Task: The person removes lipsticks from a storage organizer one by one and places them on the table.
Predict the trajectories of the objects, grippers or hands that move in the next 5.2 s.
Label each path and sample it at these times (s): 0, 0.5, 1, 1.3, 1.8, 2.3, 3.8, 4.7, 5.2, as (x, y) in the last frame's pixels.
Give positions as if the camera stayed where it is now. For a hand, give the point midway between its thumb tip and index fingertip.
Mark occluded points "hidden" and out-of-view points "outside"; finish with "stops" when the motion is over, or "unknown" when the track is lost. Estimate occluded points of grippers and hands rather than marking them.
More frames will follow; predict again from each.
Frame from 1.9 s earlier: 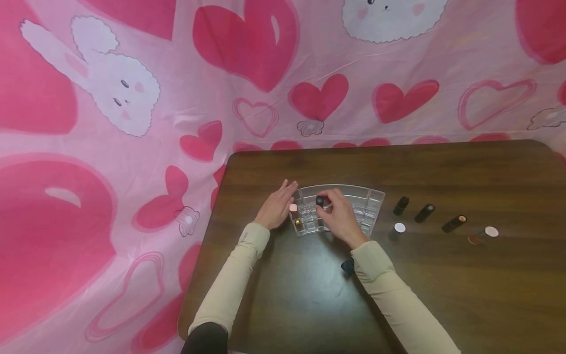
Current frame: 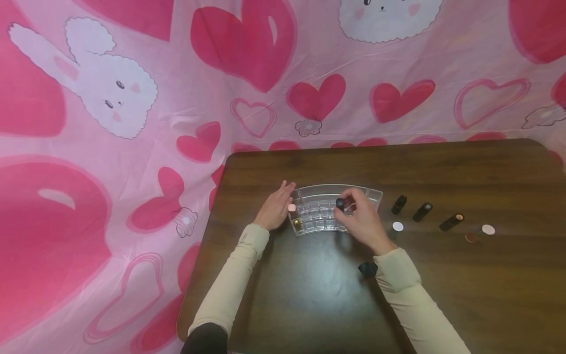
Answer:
black lipstick with silver band: (341, 204) (350, 203) (358, 203) (362, 203) (370, 204) (379, 205) (417, 209) (427, 216) (427, 223)
right hand: (339, 206) (348, 206) (356, 206) (362, 206) (369, 206) (378, 207) (419, 211) (429, 218) (428, 223)

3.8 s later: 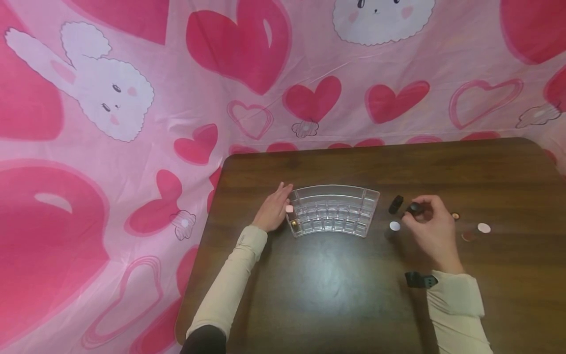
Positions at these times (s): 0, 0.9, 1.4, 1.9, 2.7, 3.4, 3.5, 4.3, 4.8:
black lipstick with silver band: (413, 208) (423, 216) (423, 222) (423, 225) (422, 230) (421, 231) stops
right hand: (415, 210) (425, 217) (425, 223) (424, 225) (422, 230) (423, 231) (423, 231) (422, 231) (427, 220)

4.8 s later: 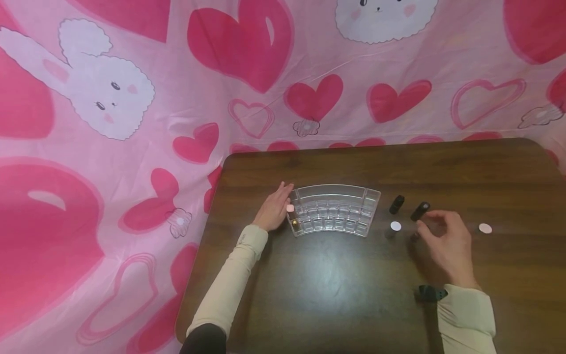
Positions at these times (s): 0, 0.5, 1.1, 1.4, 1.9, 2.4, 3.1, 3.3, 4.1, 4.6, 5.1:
right hand: (428, 220) (413, 211) (363, 218) (347, 221) (324, 226) (304, 228) (294, 227) stops

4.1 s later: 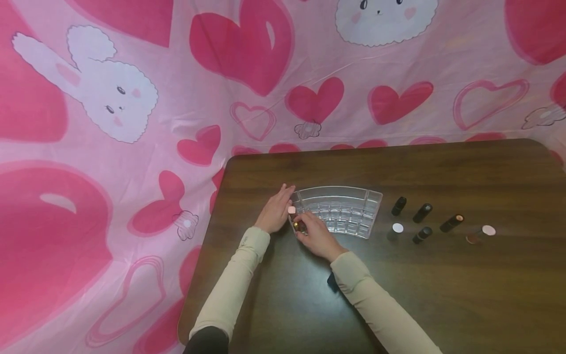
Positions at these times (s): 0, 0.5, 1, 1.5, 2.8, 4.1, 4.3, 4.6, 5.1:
gold lipstick: (297, 226) (298, 226) (298, 225) (298, 226) (301, 222) (312, 220) (313, 219) (316, 217) (321, 214)
right hand: (294, 230) (294, 230) (295, 231) (296, 230) (297, 226) (307, 224) (309, 224) (312, 222) (316, 219)

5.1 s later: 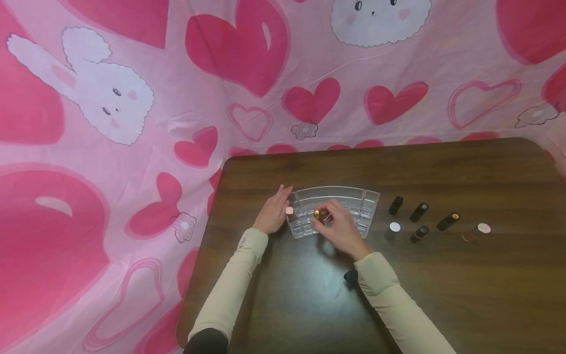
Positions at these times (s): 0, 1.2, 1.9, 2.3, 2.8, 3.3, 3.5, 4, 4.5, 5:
gold lipstick: (318, 214) (333, 211) (351, 210) (361, 209) (376, 207) (395, 205) (399, 206) (412, 209) (430, 211) (444, 214)
right hand: (314, 219) (330, 215) (348, 213) (358, 212) (374, 210) (391, 207) (396, 207) (408, 211) (426, 213) (440, 214)

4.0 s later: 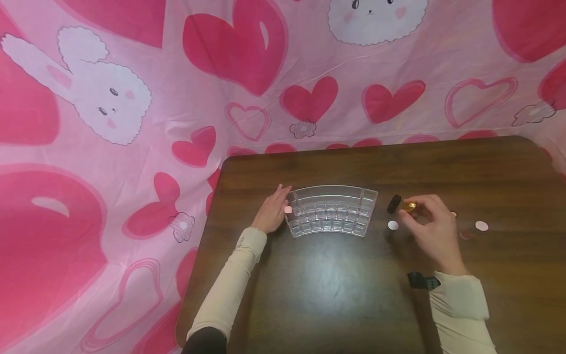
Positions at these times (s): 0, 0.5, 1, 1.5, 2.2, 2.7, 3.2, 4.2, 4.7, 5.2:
gold lipstick: (410, 207) (428, 210) (441, 213) (450, 218) (455, 227) (452, 234) (450, 236) (445, 239) stops
right hand: (406, 209) (424, 211) (438, 213) (447, 218) (454, 227) (452, 234) (449, 238) (445, 241) stops

